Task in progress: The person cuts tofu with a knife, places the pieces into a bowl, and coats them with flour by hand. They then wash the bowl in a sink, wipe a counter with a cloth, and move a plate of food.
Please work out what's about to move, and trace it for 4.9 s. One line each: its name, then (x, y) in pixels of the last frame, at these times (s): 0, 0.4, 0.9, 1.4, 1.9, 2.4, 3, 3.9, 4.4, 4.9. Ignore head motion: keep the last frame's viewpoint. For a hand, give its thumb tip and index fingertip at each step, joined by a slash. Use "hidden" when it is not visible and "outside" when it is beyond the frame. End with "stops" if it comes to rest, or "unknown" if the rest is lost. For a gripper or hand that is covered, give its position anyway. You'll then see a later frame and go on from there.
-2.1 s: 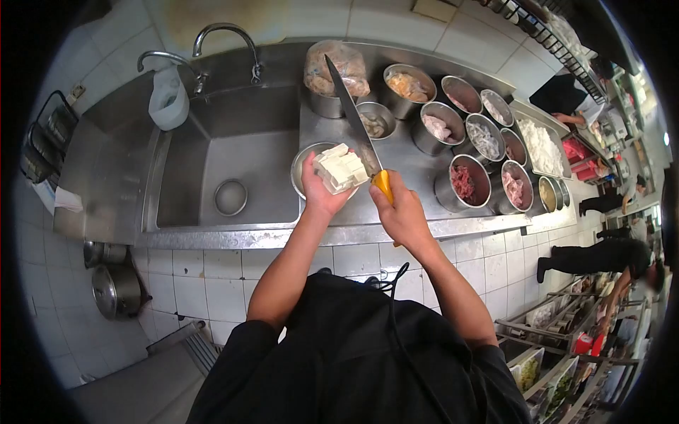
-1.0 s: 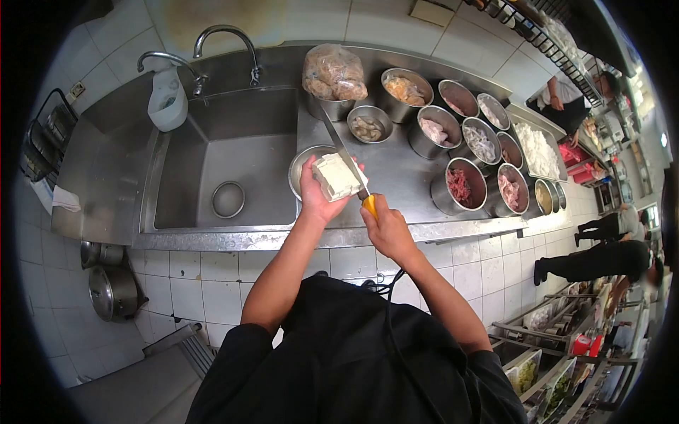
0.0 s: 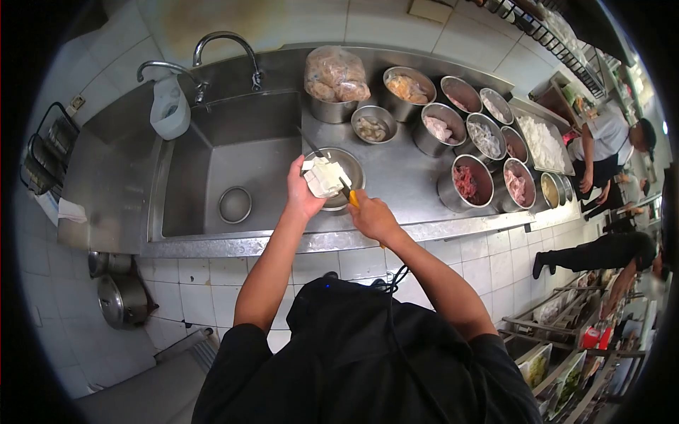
yellow-handled knife: (339, 180) (345, 174) (349, 183) (357, 172) (356, 178) (385, 193) (389, 184) (387, 192) stops
white tofu pieces: (324, 177) (330, 176) (327, 183) (330, 182) (330, 178) (330, 178) (330, 181) (365, 192) (459, 219) (547, 283)
shallow steel bowl: (336, 178) (336, 178) (336, 178) (336, 178) (336, 178) (336, 178) (330, 175) (369, 182) (490, 217) (574, 292)
left hand: (302, 157)/(327, 155) (312, 160)/(313, 159) (324, 199)/(321, 168) (320, 177)/(319, 161) (320, 157)/(314, 148) (303, 170)/(294, 162) (308, 195)/(300, 186) (344, 205)/(336, 193) (441, 224)/(435, 210) (538, 279)/(538, 269)
right hand: (351, 207)/(359, 194) (355, 200)/(363, 190) (350, 193)/(349, 197) (362, 181)/(358, 184) (363, 194)/(366, 174) (399, 224)/(407, 203) (397, 209)/(403, 191) (376, 203)/(379, 182) (477, 234)/(485, 226) (549, 310)/(551, 297)

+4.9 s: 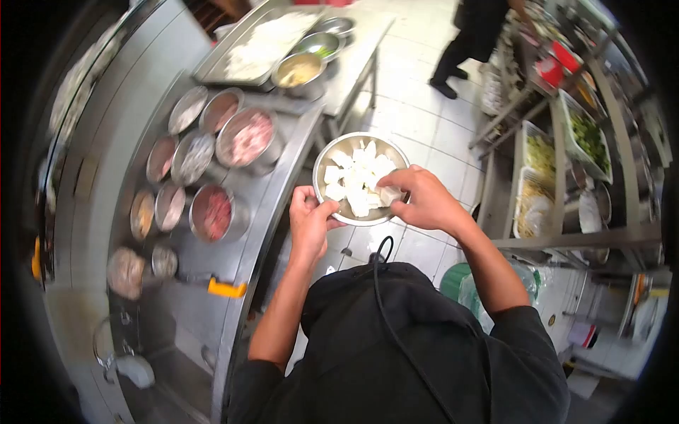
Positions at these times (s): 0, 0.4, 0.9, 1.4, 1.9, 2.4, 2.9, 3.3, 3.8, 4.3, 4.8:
white tofu pieces: (360, 179) (489, 162) (546, 172) (560, 203) (541, 231) (536, 252) (529, 278) (537, 310) (534, 321) (532, 320) (533, 313)
shallow steel bowl: (362, 179) (496, 162) (553, 167) (567, 199) (547, 227) (543, 249) (536, 277) (541, 310) (537, 320) (538, 320) (538, 312)
left hand: (335, 201)/(322, 192) (465, 162)/(459, 146) (574, 78)/(572, 76) (604, 67)/(603, 66) (602, 65)/(602, 70) (626, 73)/(626, 75) (579, 256)/(578, 260) (578, 318)/(577, 319) (572, 325)/(572, 325) (571, 329)/(570, 328) (566, 327)/(565, 327)
right hand: (400, 202)/(385, 185) (518, 187)/(517, 184) (551, 193)/(549, 191) (555, 220)/(553, 224) (528, 242)/(526, 248) (520, 261)/(517, 265) (519, 286)/(517, 296) (524, 317)/(524, 325) (518, 325)/(521, 334) (519, 325)/(522, 333) (522, 320)/(525, 327)

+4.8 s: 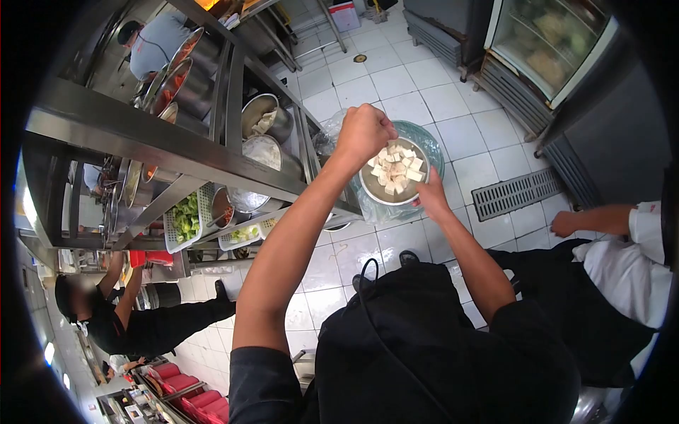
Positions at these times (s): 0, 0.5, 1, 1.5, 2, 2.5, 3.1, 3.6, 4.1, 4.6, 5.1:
white tofu pieces: (397, 169) (400, 165) (401, 170) (401, 171) (404, 163) (416, 154) (422, 143) (425, 168) (396, 210) (374, 264) (374, 273)
shallow steel bowl: (395, 172) (399, 168) (400, 173) (402, 174) (405, 168) (415, 160) (424, 154) (425, 172) (399, 211) (374, 265) (375, 274)
left hand: (391, 135)/(390, 132) (380, 128)/(380, 124) (385, 132)/(389, 131) (392, 127)/(392, 123) (389, 133)/(392, 129) (406, 129)/(409, 125) (396, 174)/(388, 163) (402, 188)/(394, 178) (198, 252)/(200, 249) (96, 249)/(97, 246) (106, 225)/(108, 221)
right hand: (416, 185)/(418, 166) (418, 187)/(421, 169) (419, 185)/(422, 168) (422, 188)/(425, 170) (427, 185)/(428, 168) (436, 180)/(439, 164) (448, 176)/(452, 159) (446, 190)/(449, 176) (416, 235)/(418, 215) (385, 292)/(391, 274) (385, 305)/(394, 288)

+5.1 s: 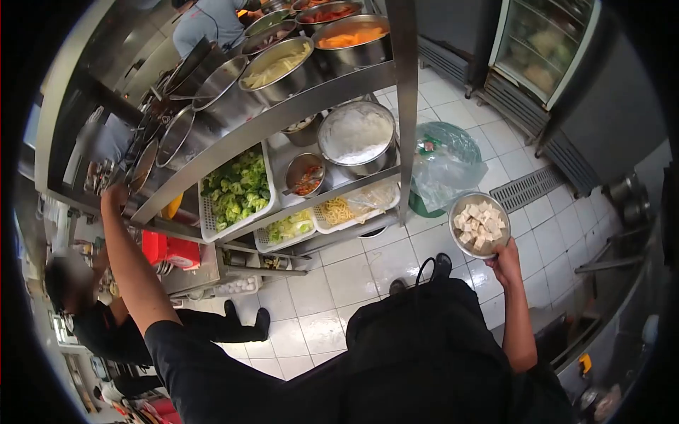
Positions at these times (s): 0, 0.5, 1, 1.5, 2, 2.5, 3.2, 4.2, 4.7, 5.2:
white tofu pieces: (478, 224) (477, 216) (470, 182) (483, 165) (474, 172) (477, 166) (490, 159) (437, 218) (340, 130) (368, 136)
shallow steel bowl: (480, 225) (478, 217) (471, 182) (486, 167) (476, 172) (480, 165) (493, 158) (434, 221) (354, 135) (356, 118)
left hand: (121, 197)/(124, 193) (111, 183)/(114, 181) (445, 167)/(442, 163) (480, 132)/(479, 130) (496, 133)/(496, 132) (492, 130)/(493, 130) (478, 168)/(473, 165) (410, 237)/(403, 233) (310, 135)/(304, 124) (332, 129)/(338, 110)
right hand: (496, 249)/(496, 234) (492, 239)/(493, 226) (488, 196)/(487, 186) (504, 182)/(501, 172) (494, 179)/(491, 169) (498, 175)/(494, 165) (510, 171)/(506, 163) (461, 236)/(459, 223) (399, 201)/(399, 186) (394, 159)/(389, 144)

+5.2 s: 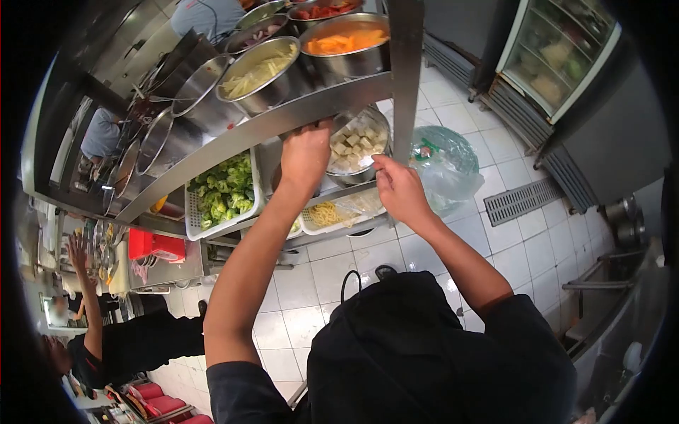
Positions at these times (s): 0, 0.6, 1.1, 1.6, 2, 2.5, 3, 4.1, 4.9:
white tofu pieces: (356, 147) (343, 157) (344, 154) (346, 156) (342, 157) (346, 160) (340, 160) (346, 159) (324, 162)
shallow steel bowl: (345, 127) (254, 206) (223, 262) (224, 258) (244, 241) (334, 240) (315, 217) (310, 222) (313, 217)
left hand: (318, 137)/(326, 117) (241, 243)/(238, 232) (220, 296)/(214, 291) (219, 293)/(215, 287) (232, 275)/(229, 266) (304, 238)/(313, 223) (286, 222)/(294, 208) (290, 237)/(293, 232) (295, 233)/(294, 228)
right hand: (383, 173)/(378, 157) (318, 116)/(321, 108) (317, 140)/(321, 126) (324, 140)/(325, 127) (316, 147)/(321, 134) (324, 152)/(325, 141) (318, 147)/(324, 136) (327, 154)/(328, 143) (318, 161)/(322, 141)

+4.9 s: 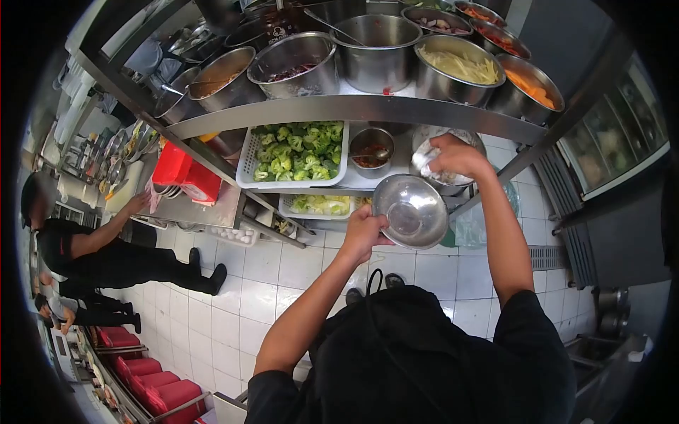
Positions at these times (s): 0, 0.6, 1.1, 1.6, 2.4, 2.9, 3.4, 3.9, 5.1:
white tofu pieces: (437, 165) (442, 166) (455, 156) (447, 161) (450, 160) (442, 166) (441, 162) (445, 163) (398, 214)
shallow steel bowl: (411, 212) (397, 224) (399, 226) (400, 224) (402, 219) stops
left hand: (386, 220)/(386, 215) (377, 233)/(376, 229) (378, 230)/(382, 221) (378, 230)/(377, 224) (381, 226)/(384, 220) (381, 225)/(382, 218) (379, 229)/(380, 222) stops
right hand: (433, 162)/(433, 144) (423, 150)/(422, 138) (445, 139)/(442, 131) (430, 147)/(428, 132) (440, 142)/(438, 124) (443, 141)/(451, 130) (444, 147)/(455, 143) (432, 148)/(429, 138) (445, 151)/(443, 155)

